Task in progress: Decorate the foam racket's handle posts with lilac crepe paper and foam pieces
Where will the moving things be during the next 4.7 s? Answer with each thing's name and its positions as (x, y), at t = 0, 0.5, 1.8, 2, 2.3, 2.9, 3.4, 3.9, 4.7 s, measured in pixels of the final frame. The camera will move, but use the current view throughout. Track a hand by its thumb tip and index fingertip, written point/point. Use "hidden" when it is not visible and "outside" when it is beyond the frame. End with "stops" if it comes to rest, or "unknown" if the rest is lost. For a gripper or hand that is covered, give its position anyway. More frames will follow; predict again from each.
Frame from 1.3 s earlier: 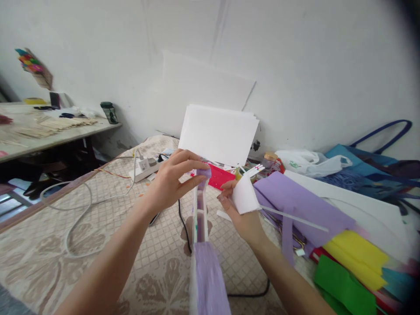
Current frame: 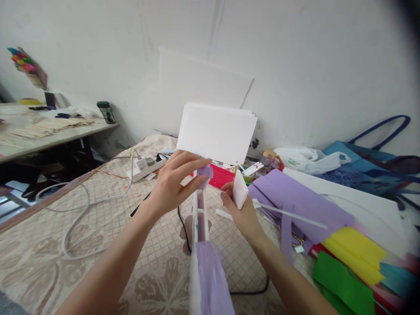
white rectangular foam piece: (240, 190) (238, 189) (226, 184) (233, 177) (220, 178) (245, 182) (245, 192) (231, 214) (218, 225)
left hand: (206, 175)/(214, 166) (205, 174)/(213, 171) (200, 172)/(207, 169) stops
right hand: (222, 193)/(222, 191) (220, 195)/(221, 190) (213, 177)/(210, 163) (213, 176)/(211, 165) (211, 177)/(208, 162) (220, 184)/(224, 177) (219, 194)/(222, 187) (224, 228)/(231, 200) (227, 176)/(231, 206)

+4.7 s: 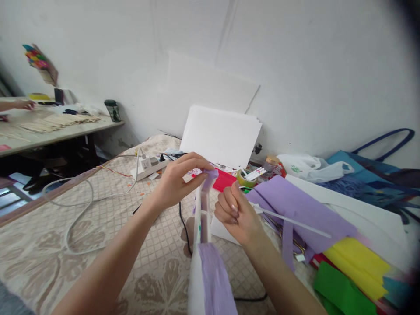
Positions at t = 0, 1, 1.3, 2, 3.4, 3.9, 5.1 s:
white foam racket with lilac crepe paper: (205, 245) (204, 244) (204, 243) (205, 243) (207, 242) (206, 243) (211, 239)
left hand: (206, 173)/(215, 171) (203, 173)/(212, 168) (205, 173)/(212, 168) (215, 179)/(214, 169) (207, 179)/(223, 175) (208, 174)/(218, 170) (194, 170)/(203, 165)
right hand: (234, 179)/(236, 210) (232, 197)/(231, 207) (215, 178)/(219, 165) (226, 175)/(215, 171) (229, 180)/(220, 170) (230, 175)/(222, 169) (221, 188)/(214, 177)

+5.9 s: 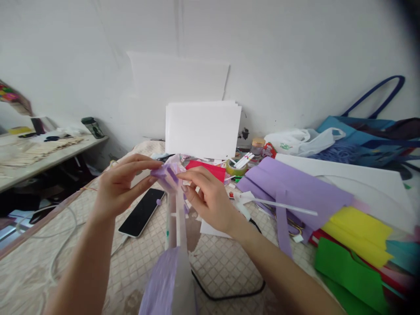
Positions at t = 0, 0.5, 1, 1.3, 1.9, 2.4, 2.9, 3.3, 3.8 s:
white foam racket with lilac crepe paper: (177, 249) (176, 258) (182, 251) (180, 250) (177, 242) (178, 241) stops
white hot glue gun: (241, 199) (241, 199) (241, 199) (239, 198) (253, 186) (231, 172) stops
left hand: (156, 178)/(161, 165) (163, 178)/(167, 169) (170, 172)/(172, 164) (170, 170)/(173, 164) (169, 170)/(170, 160) (170, 174)/(176, 159) (172, 174)/(176, 157) stops
right hand: (187, 188)/(175, 181) (189, 263)/(175, 237) (252, 219)/(250, 212) (238, 208)/(238, 208) (251, 197)/(251, 205) (224, 186)/(230, 197) (221, 181)/(228, 195) stops

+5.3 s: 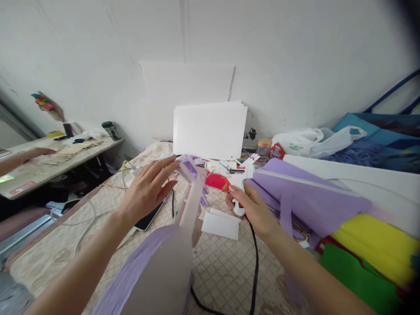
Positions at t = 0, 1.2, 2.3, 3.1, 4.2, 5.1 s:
white foam racket with lilac crepe paper: (178, 233) (179, 233) (180, 233) (178, 233) (213, 255) (210, 252)
white hot glue gun: (236, 179) (243, 176) (243, 176) (246, 177) (257, 202) (254, 199)
left hand: (175, 182)/(184, 163) (174, 181)/(184, 164) (177, 181)/(183, 160) (177, 179)/(179, 158) (213, 188)/(214, 179) (241, 205)/(247, 199)
right hand: (229, 186)/(231, 199) (236, 181)/(238, 193) (236, 181)/(238, 194) (240, 185)/(242, 198) (250, 204)/(245, 203) (240, 194)/(237, 191)

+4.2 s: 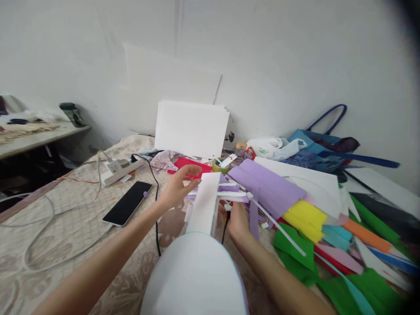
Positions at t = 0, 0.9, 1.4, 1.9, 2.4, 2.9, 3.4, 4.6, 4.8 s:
white foam racket with lilac crepe paper: (198, 238) (194, 238) (190, 226) (194, 221) (190, 222) (189, 223) (192, 228) (185, 242) (182, 242)
white hot glue gun: (235, 193) (232, 191) (241, 185) (255, 186) (253, 186) (249, 188) (248, 193) (237, 197) (226, 194)
left hand: (200, 180)/(201, 173) (222, 195)/(227, 191) (206, 175)/(211, 172) (194, 164)/(196, 167) (186, 164)/(188, 163) (183, 165)/(185, 167) (186, 171)/(211, 157) (175, 182)/(182, 165) (171, 183)/(179, 165)
right hand: (229, 195)/(225, 194) (221, 187)/(219, 185) (239, 185)/(234, 189) (250, 185)/(245, 188) (247, 189)/(242, 193) (243, 192)/(241, 200) (242, 197)/(237, 202) (231, 203)/(231, 210) (221, 205)/(227, 211)

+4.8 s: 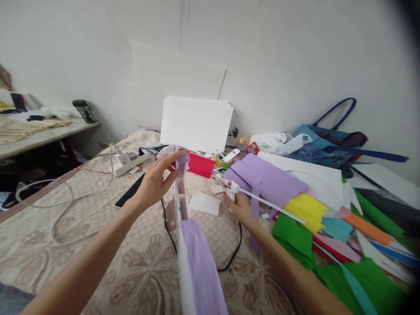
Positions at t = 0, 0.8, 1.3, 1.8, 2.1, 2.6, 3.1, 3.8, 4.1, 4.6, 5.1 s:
white foam racket with lilac crepe paper: (186, 222) (184, 223) (184, 222) (184, 220) (182, 220) (175, 220) (175, 220) (176, 219) stops
white hot glue gun: (228, 186) (220, 186) (221, 186) (232, 179) (239, 185) (211, 193) (207, 189) (209, 189) (213, 189) stops
left hand: (177, 171)/(184, 155) (180, 171)/(186, 154) (183, 161)/(185, 154) (180, 159)/(189, 156) (174, 157)/(185, 153) (168, 157)/(179, 155) (168, 157)/(178, 155) (169, 158)/(178, 155) (169, 158)/(178, 156) (168, 158)/(176, 156) (171, 169)/(176, 163)
right hand: (223, 195)/(229, 201) (218, 198)/(219, 194) (218, 198)/(220, 196) (224, 187)/(225, 195) (228, 199)/(225, 196) (209, 201)/(203, 195) (204, 197)/(201, 192) (204, 199)/(202, 195) (208, 198)/(207, 198) stops

